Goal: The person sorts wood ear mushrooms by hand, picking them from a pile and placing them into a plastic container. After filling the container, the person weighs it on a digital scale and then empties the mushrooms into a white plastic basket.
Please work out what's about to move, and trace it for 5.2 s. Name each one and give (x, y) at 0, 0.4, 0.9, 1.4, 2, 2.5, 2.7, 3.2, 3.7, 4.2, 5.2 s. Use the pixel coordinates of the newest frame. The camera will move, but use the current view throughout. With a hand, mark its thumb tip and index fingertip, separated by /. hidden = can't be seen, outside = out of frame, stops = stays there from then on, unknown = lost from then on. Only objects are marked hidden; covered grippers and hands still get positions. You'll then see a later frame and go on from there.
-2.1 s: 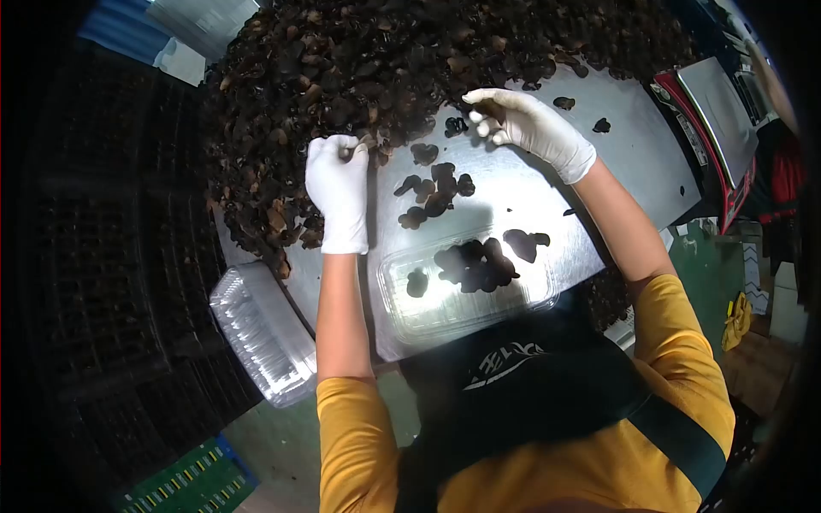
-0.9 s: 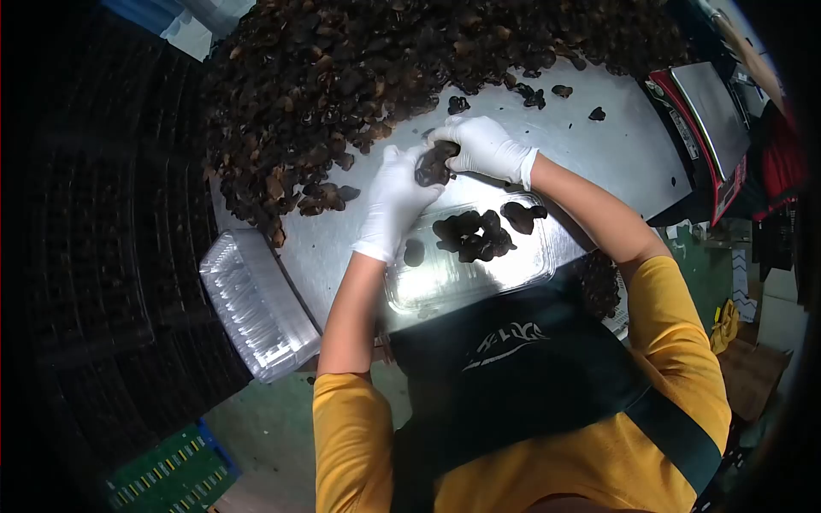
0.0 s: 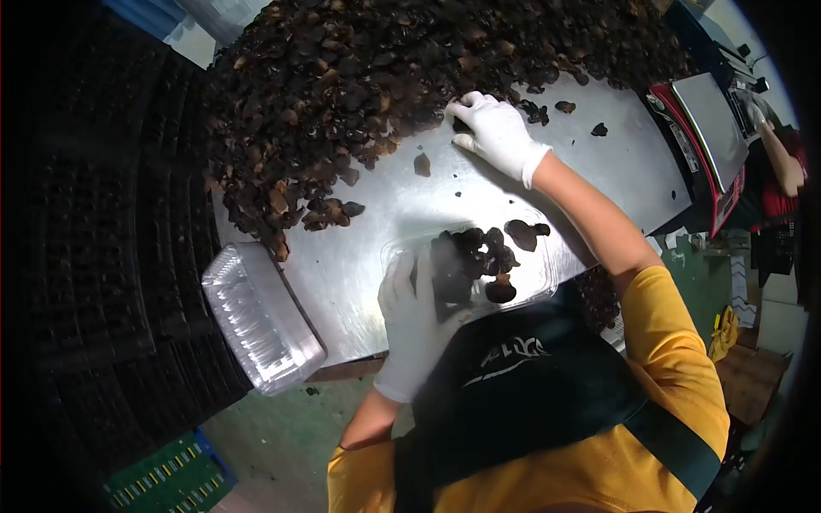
handful of wood ear mushrooms: (452, 276) (437, 291) stops
left hand: (461, 307)/(422, 251) (393, 156)/(381, 127) (406, 163)/(404, 146) (583, 273)/(589, 222) (398, 218)/(389, 189) (351, 193)/(348, 181) (361, 194)/(359, 185) (336, 101)/(313, 86) (330, 131)/(328, 128) (344, 177)/(339, 166) (382, 213)/(367, 174)
right hand: (457, 136)/(454, 111) (422, 119)/(404, 83) (459, 130)/(455, 115) (552, 117)/(549, 96) (422, 143)/(416, 131) (454, 128)/(459, 118) (420, 125)/(422, 114) (515, 190)/(512, 177) (521, 166)/(521, 152) (388, 57)/(377, 63) (522, 139)/(511, 116)

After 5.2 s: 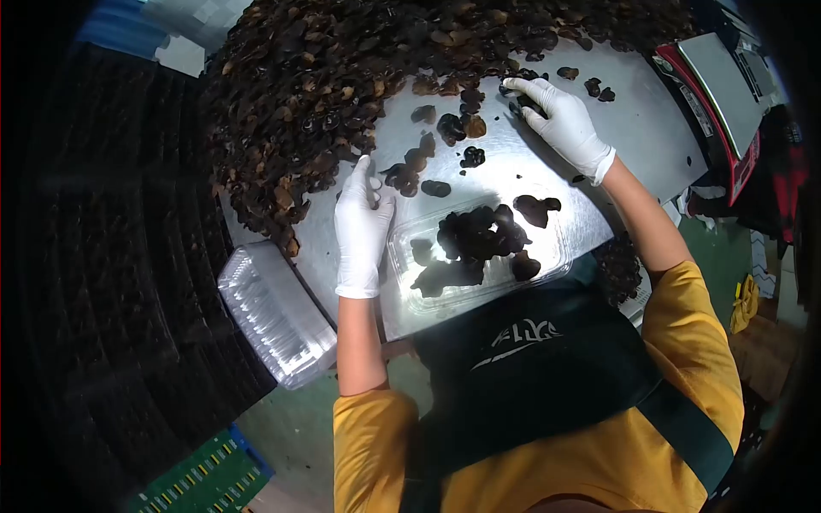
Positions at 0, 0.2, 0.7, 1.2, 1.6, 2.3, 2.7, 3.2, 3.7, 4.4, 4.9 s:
dark wood ear mushroom clump: (526, 106) (520, 109) (531, 125) (555, 113) (581, 102) (525, 79) (546, 165) (520, 224) (520, 224) (520, 224) hidden
left hand: (387, 199)/(367, 162) (396, 195)/(376, 157) (405, 164)/(394, 146) (462, 130)/(453, 114) (480, 128)/(487, 104) (549, 148)/(554, 135) (479, 280)/(481, 257) (511, 285)/(479, 248) (497, 301)/(444, 252) (425, 177)/(414, 148) (426, 252)/(425, 230)
right hand: (524, 110)/(510, 87) (522, 116)/(499, 95) (533, 127)/(530, 112) (566, 127)/(561, 92) (590, 112)/(585, 98) (542, 89)/(532, 64) (568, 170)/(553, 149) (482, 162)/(469, 123) (519, 187)/(514, 185) (457, 153)/(437, 129) (494, 206)/(476, 199)

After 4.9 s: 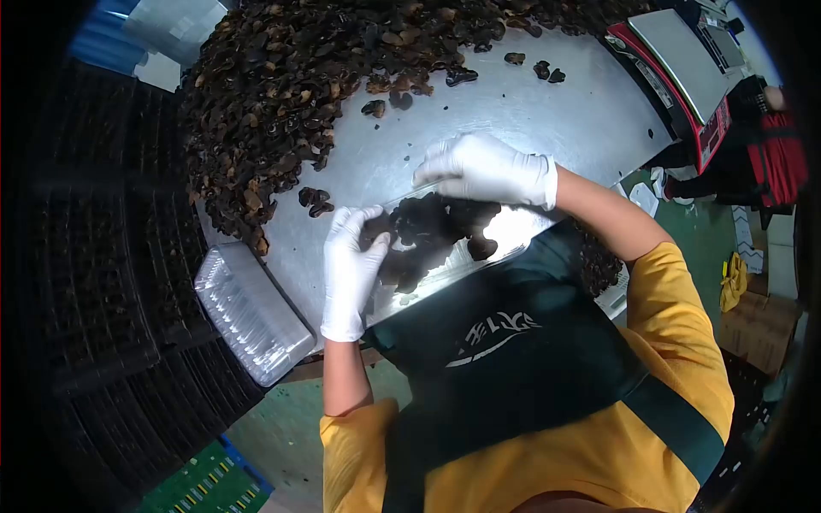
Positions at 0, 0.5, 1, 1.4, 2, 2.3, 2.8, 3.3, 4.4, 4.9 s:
clear plastic tray: (439, 242) (440, 243) (438, 238) (441, 237) (586, 113) (674, 74) (688, 69) stops
brown wood ear mushroom piece: hidden (427, 185) (461, 152) hidden hidden hidden hidden hidden hidden hidden
left hand: (382, 238)/(379, 217) (368, 248)/(358, 225) (366, 258)/(352, 241) (367, 261)/(357, 241) (515, 114)/(505, 90) (649, 63)/(629, 40) (563, 95)/(568, 71) (255, 319)/(244, 311) (246, 321)/(235, 323) (335, 247)/(318, 241)
right hand: (441, 186)/(423, 182) (431, 187)/(427, 171) (464, 144)/(461, 143) (522, 179)/(516, 159) (662, 128)/(652, 110) (716, 97)/(709, 85) (638, 140)/(641, 123) (617, 144)/(620, 135) (668, 41)/(670, 31) (481, 181)/(477, 128)

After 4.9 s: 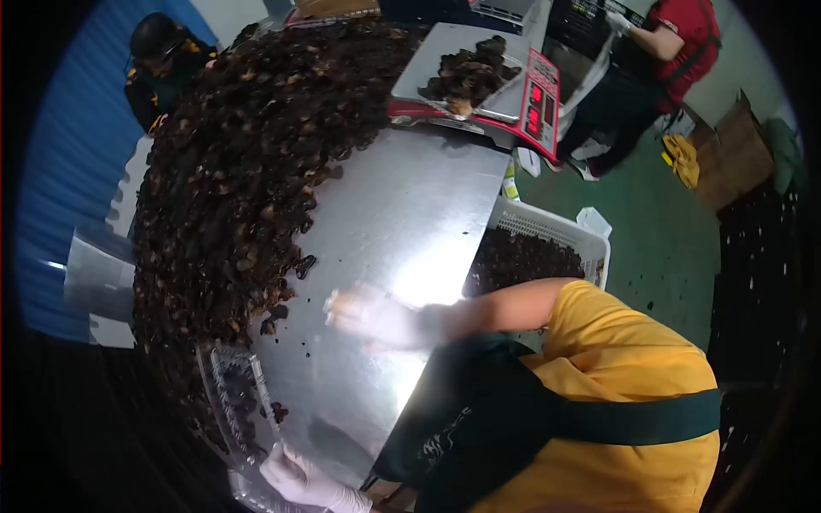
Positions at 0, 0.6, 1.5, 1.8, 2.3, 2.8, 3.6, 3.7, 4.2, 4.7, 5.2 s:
clear plastic tray: (241, 408) (344, 373) (327, 373) (328, 369) (326, 372) (332, 378) (346, 377) (346, 377) (346, 378) (355, 379) (344, 394)
left hand: (285, 449)/(273, 450) (360, 417)/(353, 418) (377, 416)/(330, 415) (373, 419)/(330, 422) (371, 418)/(330, 421) (377, 421)/(362, 430) (380, 421)/(365, 433) (380, 422)/(365, 432) (384, 429)/(362, 427) (380, 424)/(360, 422) (380, 426)/(362, 421)
right hand: (363, 339)/(331, 306) (505, 204)/(503, 176) (296, 168)/(297, 148) (242, 277)/(227, 241) (331, 151)/(331, 136) (275, 206)/(274, 180) (310, 203)/(298, 172) (365, 163)/(365, 131) (286, 160)/(303, 135) (210, 315)/(188, 290) (282, 252)/(277, 250)

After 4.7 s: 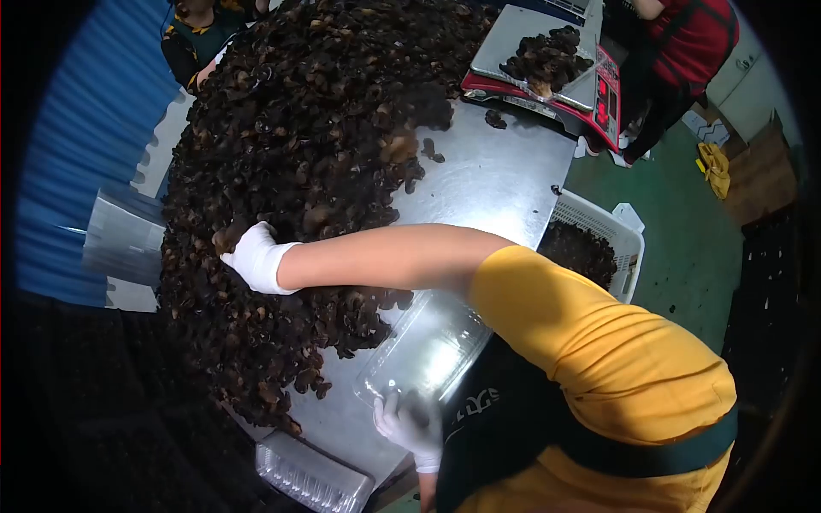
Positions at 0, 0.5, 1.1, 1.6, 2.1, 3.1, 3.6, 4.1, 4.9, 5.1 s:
clear plastic tray: (426, 353) (419, 361) (419, 368) (436, 371) stops
left hand: (432, 400)/(411, 397) (434, 402)/(416, 396) (441, 406)/(431, 407) (318, 327)/(289, 313) (331, 331)/(325, 330) (361, 322)/(363, 311) (368, 366)/(359, 356) (399, 358)/(382, 339) (416, 405)/(406, 399) (409, 399)/(398, 396)
right hand: (257, 279)/(232, 252) (364, 213)/(354, 211) (406, 196)/(394, 179) (333, 225)/(332, 217) (373, 255)/(374, 266) (416, 261)/(394, 243) (449, 354)/(418, 348) (424, 292)/(397, 277) (434, 346)/(411, 337) (371, 319)/(345, 300)

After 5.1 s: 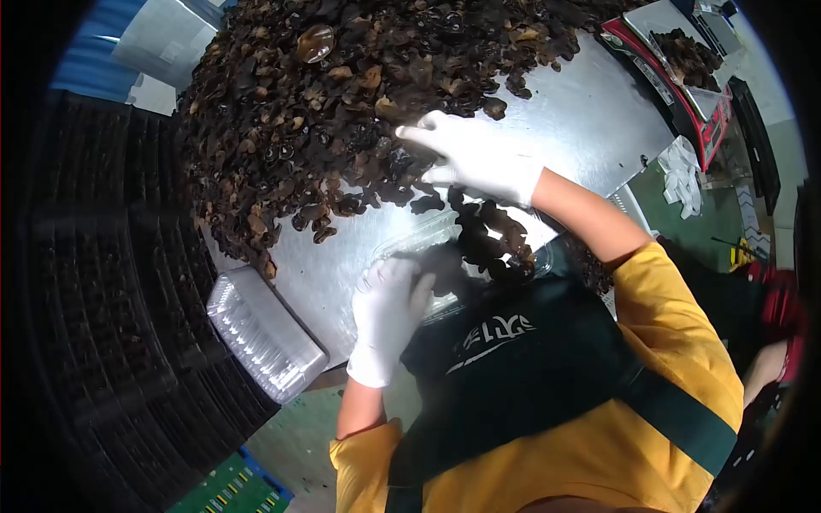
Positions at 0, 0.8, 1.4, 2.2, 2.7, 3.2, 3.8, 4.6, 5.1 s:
clear plastic tray: (462, 262) (462, 262) (462, 262) (462, 262) (462, 262) (462, 262) (464, 268) (604, 141) (627, 100)
left hand: (425, 280)/(415, 272) (395, 194)/(390, 189) (395, 230)/(387, 215) (336, 260)/(338, 247) (384, 290)/(392, 273) (411, 208)/(426, 189) (404, 297)/(405, 274) (570, 123)/(543, 90) (463, 212)/(463, 176)
right hand: (429, 170)/(410, 138) (436, 163)/(415, 142) (470, 268)/(434, 241) (430, 180)/(409, 163) (476, 260)/(451, 231) (453, 273)/(436, 229) (533, 206)/(532, 182) (661, 186)/(656, 172) (649, 183)/(642, 178)

